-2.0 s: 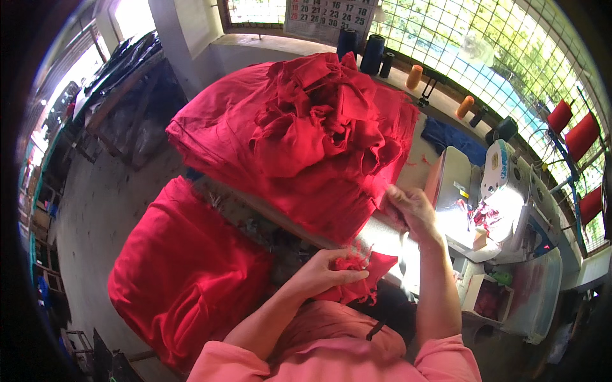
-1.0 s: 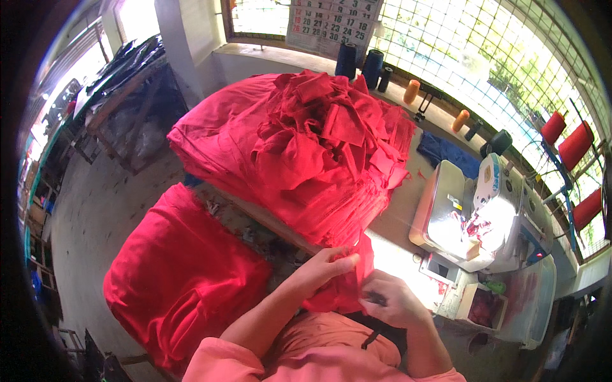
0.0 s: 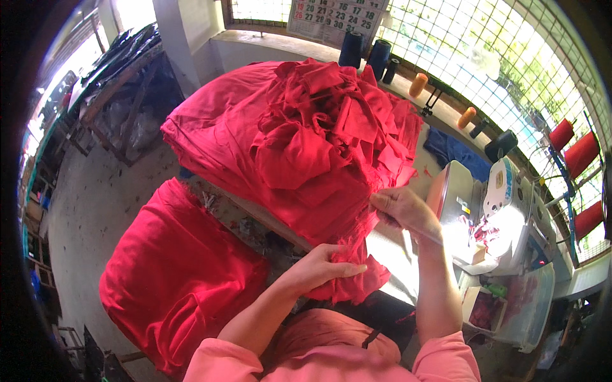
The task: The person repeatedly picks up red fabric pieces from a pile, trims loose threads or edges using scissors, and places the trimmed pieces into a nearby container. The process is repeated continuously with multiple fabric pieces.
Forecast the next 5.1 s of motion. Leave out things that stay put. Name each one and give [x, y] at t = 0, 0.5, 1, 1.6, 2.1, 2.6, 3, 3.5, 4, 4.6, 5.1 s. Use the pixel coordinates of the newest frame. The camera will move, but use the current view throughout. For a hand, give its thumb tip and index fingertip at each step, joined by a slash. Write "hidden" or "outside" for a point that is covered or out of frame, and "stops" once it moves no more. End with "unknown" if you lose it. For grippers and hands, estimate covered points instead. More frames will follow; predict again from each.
black thread snips: [386, 216] [410, 96] [562, 99] hidden [560, 234] [477, 331] [374, 354] [393, 259] [431, 238] [394, 322] [380, 321]
bunch of red fabric pieces: [348, 275] [305, 216] [279, 65] [403, 148] [362, 127] [320, 319] [353, 324] [344, 329] [345, 335] [322, 313] [339, 319]
left hand: [362, 269]/[364, 264] [311, 193]/[317, 191] [293, 58]/[292, 65] [404, 155]/[402, 136] [372, 124]/[374, 113] [324, 300]/[328, 294] [372, 311]/[372, 288] [359, 328]/[361, 302] [360, 339]/[368, 321] [333, 293]/[329, 288] [349, 322]/[349, 317]
right hand: [373, 192]/[373, 210] [398, 98]/[394, 101] [554, 85]/[530, 78] unknown

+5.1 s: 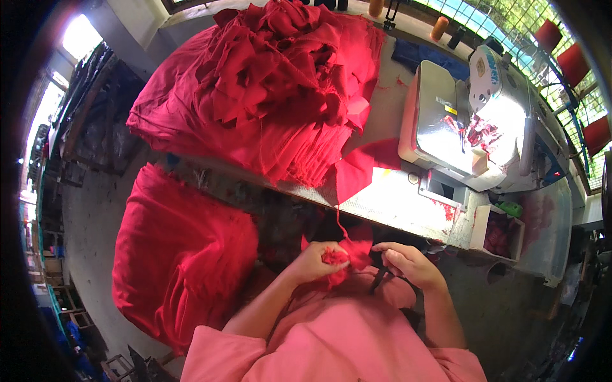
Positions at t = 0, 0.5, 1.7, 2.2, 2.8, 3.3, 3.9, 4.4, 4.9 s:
black thread snips: [380, 258] [365, 252] [362, 180] [365, 115] [429, 178] [393, 257] [362, 228] [347, 163] [367, 168]
bunch of red fabric pieces: [335, 263] [333, 280] [332, 235] [319, 239] [312, 234] [348, 258] [341, 268] [346, 273] [322, 251]
left hand: [346, 264]/[346, 259] [339, 286]/[339, 272] [348, 232]/[334, 221] [316, 245]/[310, 233] [324, 224]/[330, 203] [354, 257]/[367, 235] [348, 267]/[350, 259] [350, 278]/[353, 264] [318, 260]/[313, 249]
right hand: [386, 251]/[374, 252] [363, 242]/[358, 252] [354, 164]/[358, 185] [351, 122]/[357, 111] [412, 188]/[406, 177] [378, 261]/[377, 251] [367, 216]/[354, 230] [346, 171]/[357, 156] [366, 177]/[368, 161]

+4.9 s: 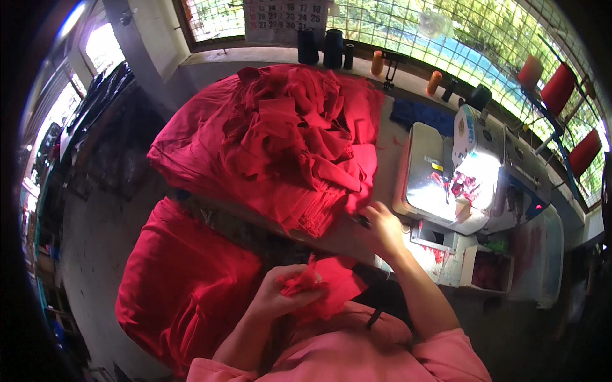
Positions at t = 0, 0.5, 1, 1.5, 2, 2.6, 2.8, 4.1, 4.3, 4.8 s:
black thread snips: [362, 221] [384, 280] [370, 159] [420, 233] [375, 258] [306, 251] [342, 247] [345, 221] [347, 226] [355, 267]
bunch of red fabric pieces: [323, 287] [342, 299] [298, 297] [323, 305] [303, 307] [298, 311] [291, 314] [289, 305] [294, 291] [322, 283]
left hand: [320, 295]/[316, 285] [346, 310]/[349, 291] [301, 298]/[298, 281] [333, 306]/[337, 256] [307, 302]/[304, 279] [304, 314]/[301, 284] [298, 319]/[291, 288] [297, 308]/[287, 294] [297, 288]/[294, 270] [336, 273]/[338, 265]
right hand: [361, 228]/[364, 215] [364, 279]/[359, 271] [353, 166]/[352, 167] [402, 242]/[399, 240] [361, 264]/[354, 258] [320, 249]/[306, 241] [330, 244]/[327, 245] [327, 224]/[334, 222] [331, 237]/[342, 231] [350, 273]/[348, 263]

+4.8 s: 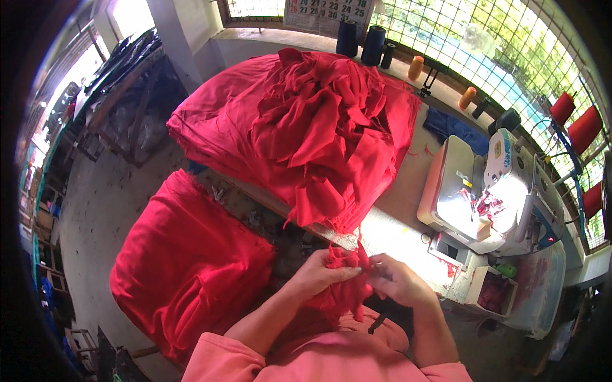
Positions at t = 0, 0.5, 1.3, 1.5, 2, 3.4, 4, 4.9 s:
black thread snips: [377, 270] [386, 230] [372, 228] [377, 208] [387, 258] hidden hidden [396, 156]
bunch of red fabric pieces: [341, 282] [342, 273] [344, 271] [321, 275] [296, 275] [474, 330] [560, 296] hidden
left hand: [358, 274]/[361, 267] [357, 263]/[358, 256] [364, 267]/[363, 262] [336, 273]/[332, 267] [307, 278]/[303, 266] [456, 362]/[472, 345] [573, 293]/[575, 281] [336, 189]/[331, 171]
right hand: [371, 276]/[369, 265] [373, 237]/[371, 238] [369, 212]/[364, 232] [366, 202]/[362, 206] [367, 268]/[365, 251] [421, 300]/[407, 301] [426, 323]/[411, 322] [385, 156]/[391, 152]

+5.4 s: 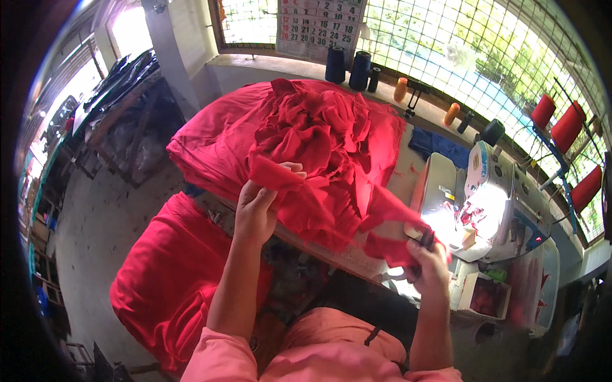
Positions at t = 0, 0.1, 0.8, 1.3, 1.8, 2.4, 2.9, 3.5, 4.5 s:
black thread snips: [426, 242] [415, 265] [464, 272] [397, 280] [362, 286] [398, 290] [418, 257] [381, 197] [358, 294]
bunch of red fabric pieces: [275, 176] [284, 187] [365, 261] [349, 297] [346, 296] [358, 275] [371, 259] [311, 205] [326, 290]
left hand: [274, 185]/[287, 169] [278, 193]/[289, 179] [386, 290]/[391, 269] [355, 284]/[356, 272] [348, 294]/[338, 280] [388, 236]/[382, 235] [370, 255]/[368, 250] [309, 200]/[302, 194] [335, 281]/[334, 272]
right hand: [410, 244]/[409, 237] [401, 266]/[400, 258] [448, 267]/[444, 264] [397, 263]/[386, 261] [364, 283]/[358, 287] [393, 287]/[388, 282] [408, 266]/[410, 259] [370, 193]/[375, 195] [350, 293]/[345, 284]

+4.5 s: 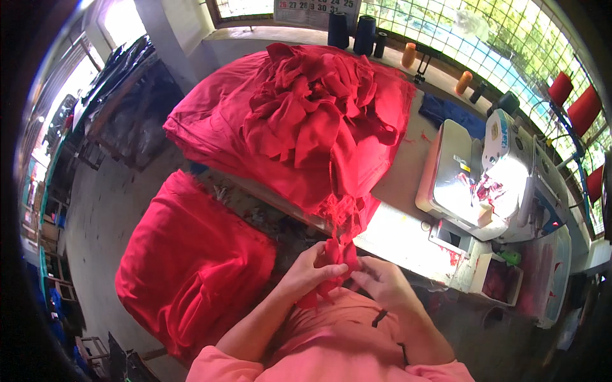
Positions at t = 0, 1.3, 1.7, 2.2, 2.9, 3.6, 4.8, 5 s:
black thread snips: [364, 274] [344, 231] [388, 216] [383, 242] [382, 190] [439, 217] [372, 234] [368, 223]
bunch of red fabric pieces: [330, 269] [309, 266] [303, 266] [347, 258] [331, 275] [343, 236] [336, 273] [334, 274]
left hand: [340, 260]/[339, 249] [319, 267]/[323, 248] [309, 256]/[308, 246] [361, 266]/[362, 259] [339, 276]/[336, 271] [345, 222]/[340, 186] [345, 272]/[336, 262] [342, 277]/[333, 265]
right hand: [357, 273]/[351, 262] [339, 217]/[337, 235] [363, 227]/[366, 213] [370, 244]/[363, 251] [359, 189]/[372, 164] [421, 220]/[422, 213] [369, 217]/[362, 232] [360, 200]/[364, 221]

